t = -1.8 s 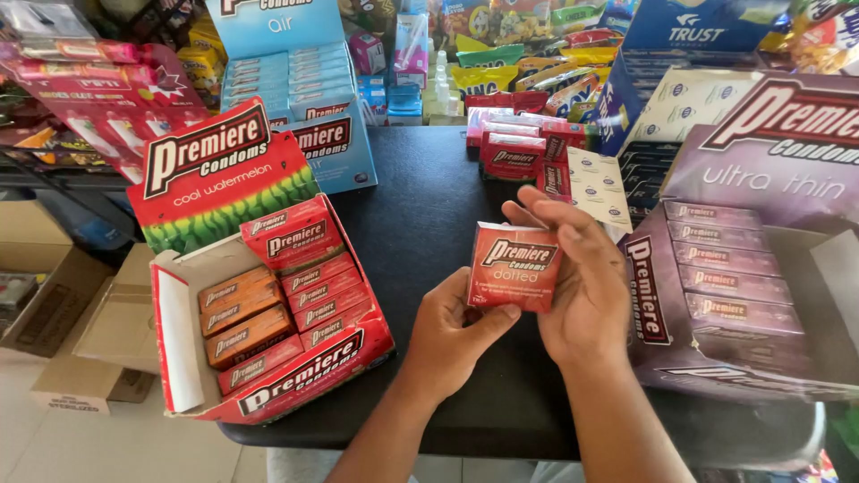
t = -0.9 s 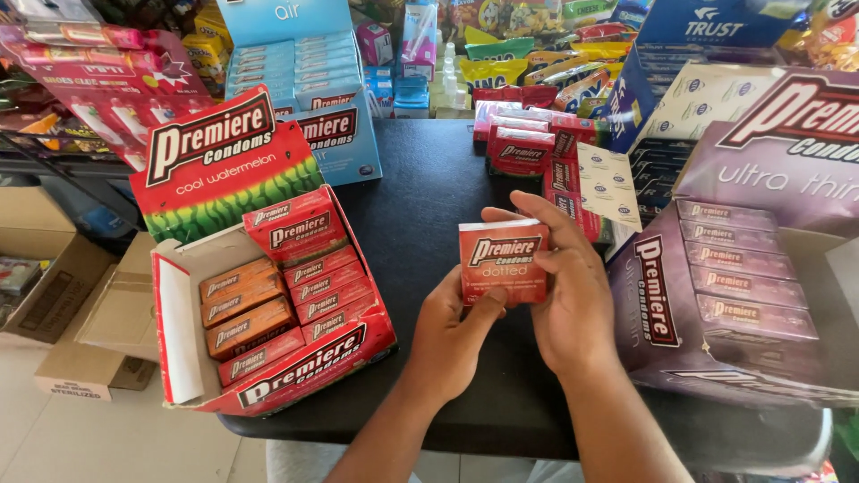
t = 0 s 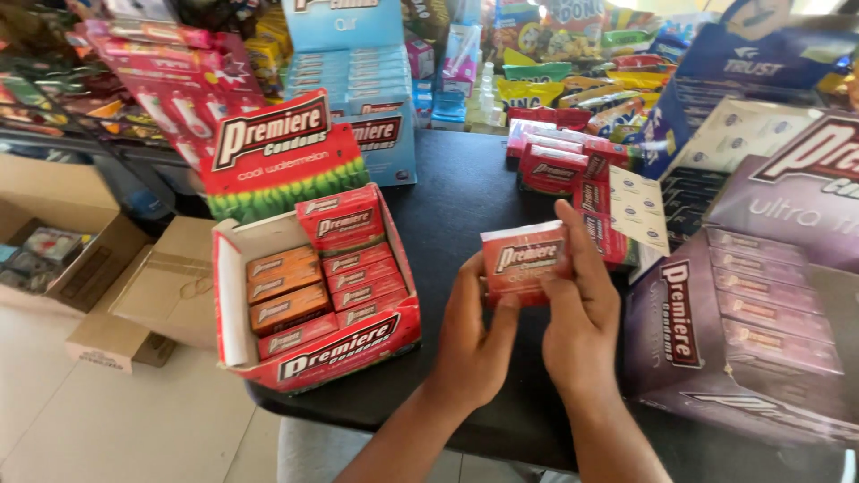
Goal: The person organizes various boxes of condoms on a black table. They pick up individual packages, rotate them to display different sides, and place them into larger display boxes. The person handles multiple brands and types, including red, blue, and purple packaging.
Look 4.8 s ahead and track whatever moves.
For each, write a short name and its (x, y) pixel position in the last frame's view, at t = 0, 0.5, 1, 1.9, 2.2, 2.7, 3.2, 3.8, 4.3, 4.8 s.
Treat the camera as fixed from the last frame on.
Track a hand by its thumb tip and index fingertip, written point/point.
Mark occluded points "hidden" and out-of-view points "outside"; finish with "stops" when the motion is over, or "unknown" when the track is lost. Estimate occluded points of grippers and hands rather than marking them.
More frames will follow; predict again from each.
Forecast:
red dotted condom pack: (526, 263) (493, 267) (326, 239) (330, 245) (329, 245) (343, 235) stops
red watermelon condom pack: (607, 241) (607, 241) (607, 241) (607, 241) (573, 243) (525, 257) (519, 265) (537, 318) (541, 326) (547, 333)
left hand: (509, 291)/(511, 265) (432, 312)/(423, 284) (281, 241)/(278, 222) (308, 259)/(296, 197) (309, 262)/(282, 209) (338, 261)/(300, 218) (480, 318)/(493, 301) (488, 337)/(498, 294) (504, 349)/(498, 292) (503, 347)/(504, 298)
right hand: (552, 281)/(564, 212) (524, 330)/(558, 272) (455, 317)/(450, 292) (488, 297)/(524, 251) (504, 300)/(542, 252) (503, 303)/(542, 253) (490, 303)/(540, 258) (550, 368)/(576, 323) (557, 368)/(582, 322) (570, 360)/(588, 327)

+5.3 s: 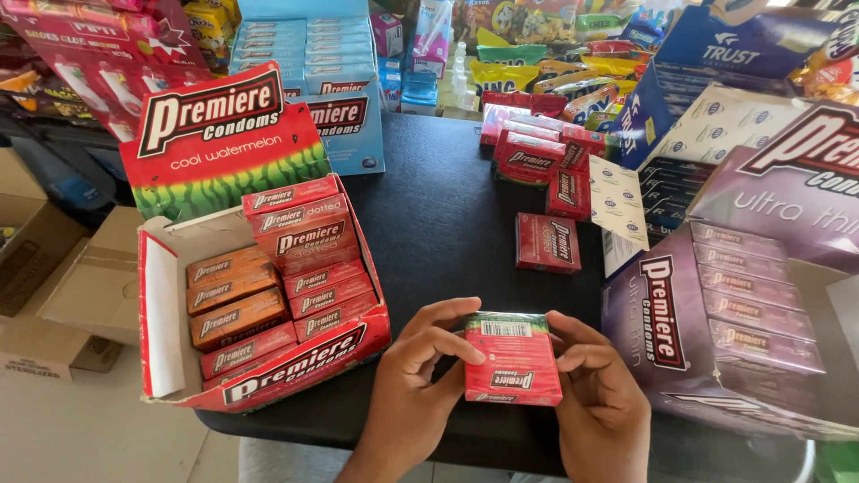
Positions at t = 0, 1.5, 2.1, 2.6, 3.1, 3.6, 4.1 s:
red watermelon condom pack: (511, 358) (315, 257) stops
red dotted condom pack: (548, 243) (548, 243) (548, 243) (545, 265) (542, 283) (535, 274) (532, 331)
left hand: (482, 365)/(481, 358) (256, 271)/(263, 226) (303, 294)/(268, 233) (506, 448)/(491, 407) (480, 343)/(470, 283) (495, 298)/(508, 244) (487, 376)/(482, 304)
right hand: (541, 376)/(559, 361) (525, 380)/(517, 364) (489, 371)/(507, 325) (488, 337)/(528, 272) (500, 365)/(537, 334) (511, 360)/(564, 307) (525, 370)/(570, 292)

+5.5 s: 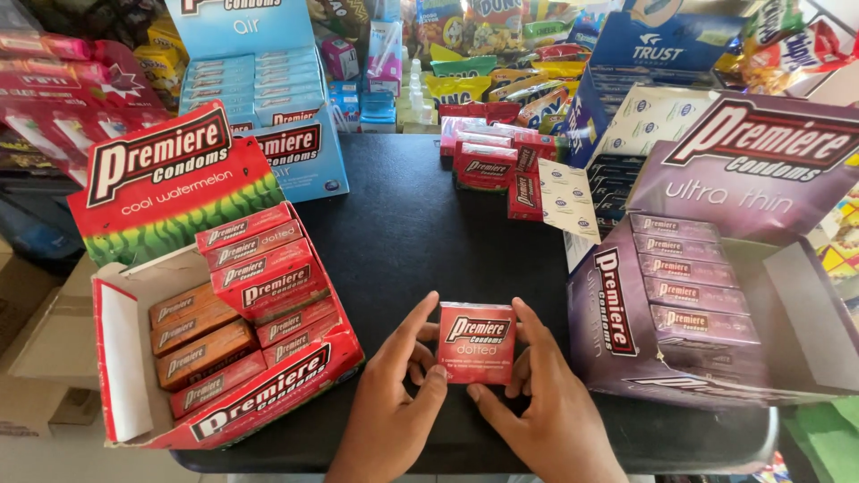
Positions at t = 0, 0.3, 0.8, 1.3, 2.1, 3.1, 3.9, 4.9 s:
red dotted condom pack: (476, 343) (477, 345) (477, 342) (475, 335) (332, 315) (270, 314) (276, 308) (276, 308)
red watermelon condom pack: (485, 168) (485, 168) (485, 168) (485, 168) (485, 168) (485, 168) (459, 167) (431, 214)
left hand: (446, 371)/(433, 298) (446, 378)/(434, 300) (445, 372)/(432, 297) (443, 367)/(432, 328) (279, 398)/(225, 373) (195, 375)/(192, 323) (437, 411)/(437, 385) (428, 385)/(426, 346)
right hand: (476, 399)/(522, 306) (476, 397)/(521, 297) (477, 394)/(521, 296) (483, 385)/(520, 304) (375, 370)/(388, 304) (271, 367)/(275, 292) (447, 185)/(468, 120) (422, 227)/(428, 185)

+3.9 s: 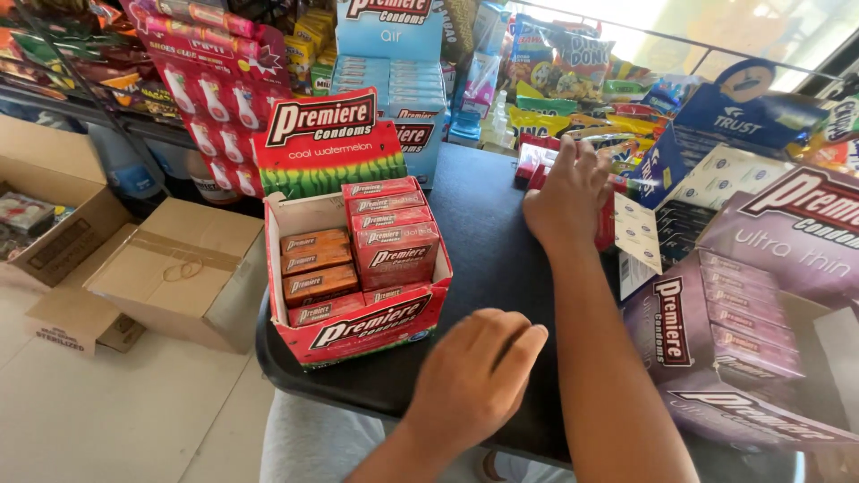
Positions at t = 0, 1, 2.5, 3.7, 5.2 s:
red watermelon condom pack: (540, 181) (505, 218) (539, 327) (531, 323) (511, 332)
left hand: (529, 356)/(539, 329) (500, 351)/(505, 317) (525, 356)/(510, 298) (523, 354)/(506, 271) (491, 351)/(486, 317)
right hand: (536, 190)/(568, 138) (509, 221)/(517, 188) (566, 338)/(576, 302) (558, 342)/(574, 297) (545, 375)/(562, 301)

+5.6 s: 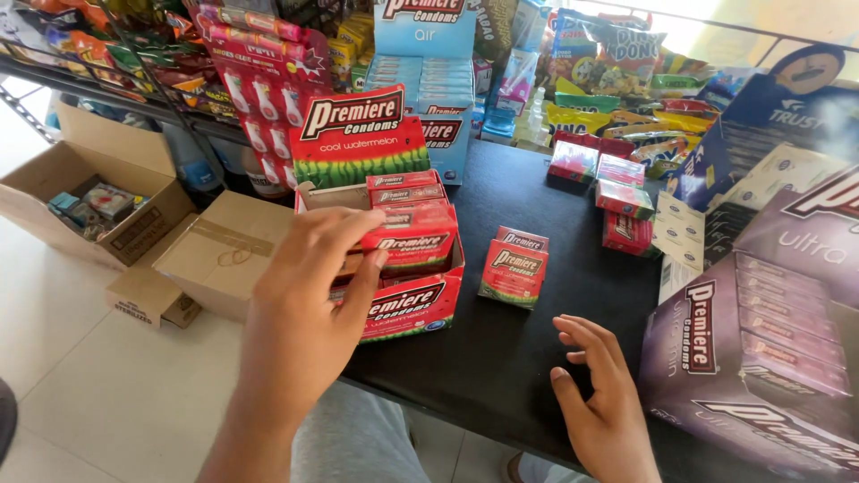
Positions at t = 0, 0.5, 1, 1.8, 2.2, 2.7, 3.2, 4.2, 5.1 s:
red watermelon condom pack: (409, 241) (425, 252) (424, 254) (419, 258) (414, 246) stops
red watermelon condom pack: (513, 274) (513, 274) (513, 274) (513, 274) (523, 291) (528, 289) (542, 309) (545, 313) (553, 356)
left hand: (381, 254)/(372, 214) (394, 272)/(389, 254) (367, 274)/(382, 226) (375, 268)/(361, 247) (491, 353)/(488, 305) (502, 340)/(488, 289) (517, 338)/(509, 290) (520, 340)/(509, 292) (518, 351)/(516, 334)
right hand: (555, 372)/(555, 321) (533, 380)/(539, 319) (491, 375)/(516, 302) (488, 376)/(515, 303) (517, 367)/(531, 320) (523, 358)/(537, 318) (570, 341)/(582, 316) (567, 345)/(588, 316) (565, 360)/(584, 342)

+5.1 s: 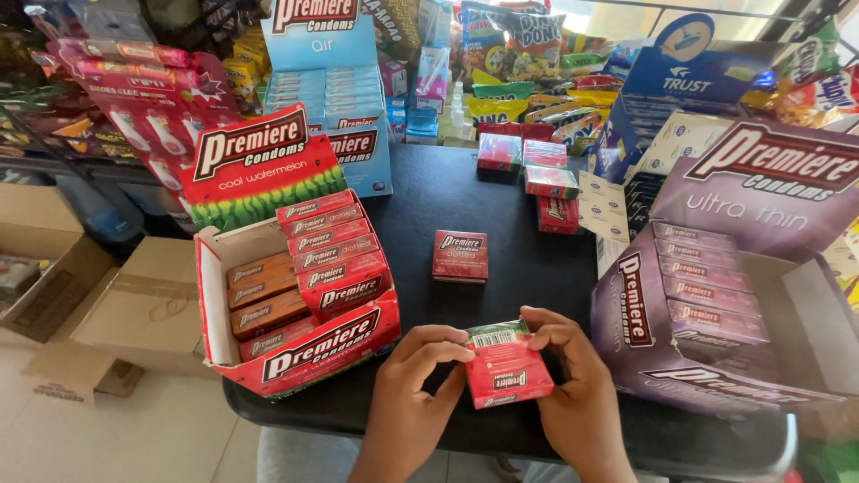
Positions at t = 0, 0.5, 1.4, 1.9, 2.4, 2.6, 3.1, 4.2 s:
red watermelon condom pack: (507, 364) (482, 366) (339, 294) (352, 296) stops
red dotted condom pack: (460, 256) (460, 256) (460, 256) (460, 256) (455, 271) (465, 312) (481, 342) (474, 381)
left hand: (470, 369)/(465, 353) (444, 402)/(459, 371) (317, 332)/(308, 284) (336, 344)/(330, 297) (332, 353)/(319, 306) (350, 363)/(336, 322) (452, 375)/(441, 343) (420, 417)/(403, 378)
right hand: (519, 365)/(534, 345) (511, 374)/(506, 335) (500, 376)/(494, 352) (475, 385)/(479, 358) (447, 344)/(455, 284) (462, 379)/(475, 333) (491, 391)/(511, 366) (530, 367)/(532, 328)

